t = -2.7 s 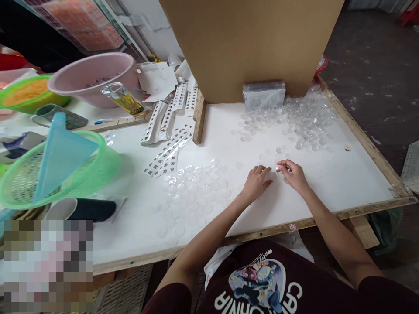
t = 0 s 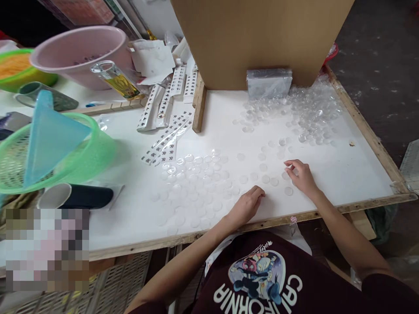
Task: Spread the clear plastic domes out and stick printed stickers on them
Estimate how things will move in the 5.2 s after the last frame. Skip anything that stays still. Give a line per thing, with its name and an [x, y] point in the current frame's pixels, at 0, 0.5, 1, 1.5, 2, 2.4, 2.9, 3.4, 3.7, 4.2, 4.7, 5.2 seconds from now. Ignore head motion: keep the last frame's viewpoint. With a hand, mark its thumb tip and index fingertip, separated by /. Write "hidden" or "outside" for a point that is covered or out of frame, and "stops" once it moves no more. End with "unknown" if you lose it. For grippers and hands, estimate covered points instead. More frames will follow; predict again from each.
clear plastic dome: [288, 167] [283, 176] [291, 165] [291, 175] [290, 177] hidden hidden hidden hidden hidden hidden hidden
left hand: [259, 197]/[265, 199] [259, 195]/[264, 194] [268, 203]/[271, 199] [270, 200]/[270, 199] [265, 194]/[269, 187] [285, 195]/[291, 186] [272, 195]/[275, 197] [293, 190]/[299, 183] [267, 197]/[276, 186] [274, 176]/[267, 156] [252, 181]/[243, 162] [264, 196]/[255, 169]
right hand: [286, 169]/[283, 166] [284, 179]/[281, 175] [290, 165]/[288, 162] [290, 176]/[289, 175] [297, 179]/[299, 174] [299, 182]/[297, 179] [304, 186]/[306, 185] [299, 198]/[297, 194] [290, 192]/[289, 186] [273, 169]/[270, 169] [268, 172]/[263, 168] [268, 172]/[262, 167]

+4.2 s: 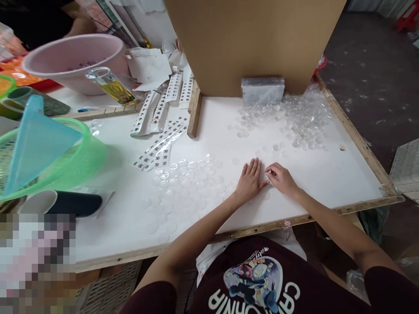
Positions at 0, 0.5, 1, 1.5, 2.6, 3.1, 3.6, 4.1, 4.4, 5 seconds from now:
left hand: [269, 181]/[262, 161] [247, 186]/[238, 167] [259, 201]/[250, 174] [234, 189]/[219, 170] [218, 169]/[206, 156] [235, 182]/[224, 165] [250, 179]/[247, 164] [225, 169]/[220, 157] [244, 145]/[232, 132] [260, 149]/[257, 137]
right hand: [268, 173]/[265, 174] [263, 176]/[258, 173] [263, 177]/[257, 171] [237, 206]/[232, 183] [214, 190]/[218, 169] [221, 165]/[222, 151] [223, 125]/[226, 112] [248, 140]/[247, 133] [245, 121]/[247, 113] [261, 146]/[259, 141]

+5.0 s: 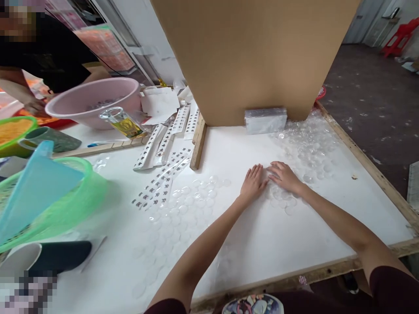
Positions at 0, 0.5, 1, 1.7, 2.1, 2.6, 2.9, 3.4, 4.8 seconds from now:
left hand: [267, 179]/[263, 166] [268, 204]/[275, 193] [257, 208]/[263, 201] [243, 201]/[245, 193] [248, 207]/[251, 204] [256, 209]/[261, 196] [253, 199]/[260, 187] [261, 215]/[266, 213] [249, 218]/[253, 207]
right hand: [269, 176]/[265, 169] [270, 162]/[264, 154] [272, 181]/[264, 175] [278, 189]/[272, 185] [264, 202]/[262, 204] [269, 194]/[266, 192] [274, 192]/[271, 191] [275, 201]/[273, 196] [268, 192]/[263, 194]

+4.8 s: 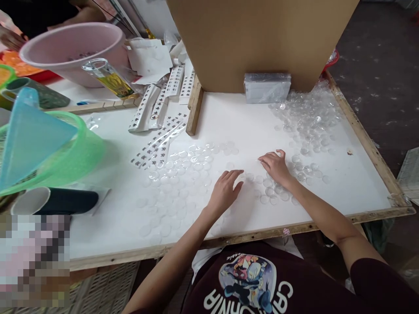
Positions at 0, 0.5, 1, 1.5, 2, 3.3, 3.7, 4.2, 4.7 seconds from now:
left hand: [240, 182]/[245, 173] [246, 187]/[252, 182] [258, 200]/[263, 195] [264, 211]/[266, 210] [260, 208]/[262, 211] [251, 202]/[256, 201] [257, 212]/[264, 207] [257, 207]/[263, 199] [252, 197]/[258, 189]
right hand: [261, 162]/[256, 163] [263, 163]/[261, 157] [264, 182]/[261, 180] [272, 204]/[270, 199] [273, 203]/[270, 196] [273, 191]/[268, 189] [270, 198]/[266, 194] [274, 195]/[271, 189] [267, 205]/[267, 201]

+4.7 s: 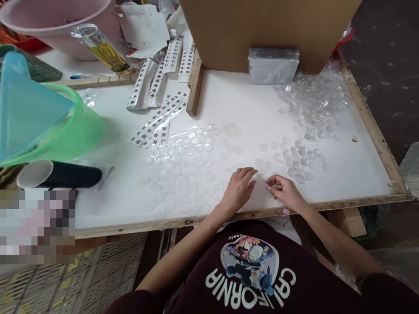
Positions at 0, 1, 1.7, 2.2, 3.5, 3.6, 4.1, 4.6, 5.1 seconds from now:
left hand: [252, 179]/[258, 171] [251, 199]/[258, 194] [260, 214]/[265, 195] [258, 197]/[265, 185] [261, 163]/[268, 160] [258, 163]/[265, 161] [279, 191]/[281, 190] [256, 188]/[261, 184] [245, 189]/[253, 180]
right hand: [267, 186]/[267, 183] [272, 185]/[269, 182] [291, 179]/[288, 177] [275, 163]/[269, 155] [274, 168]/[270, 169] [273, 168]/[273, 170] [290, 175]/[288, 173] [281, 177]/[280, 172] [283, 181]/[281, 177]

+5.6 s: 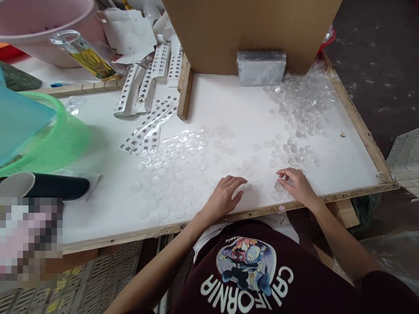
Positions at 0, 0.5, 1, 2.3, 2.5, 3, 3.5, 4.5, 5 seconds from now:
left hand: [241, 191]/[248, 184] [261, 194]/[269, 188] [241, 187]/[248, 185] [258, 192]/[262, 191] [249, 188]/[254, 187] [257, 184]/[262, 183] [255, 179]/[263, 177] [271, 180]/[269, 159] [257, 175]/[263, 169]
right hand: [279, 179]/[276, 177] [276, 188]/[273, 182] [276, 183]/[272, 175] [274, 184]/[270, 181] [272, 183]/[268, 183] [271, 168]/[266, 165] [272, 156]/[268, 153] [275, 143]/[271, 138] [264, 162]/[261, 163]

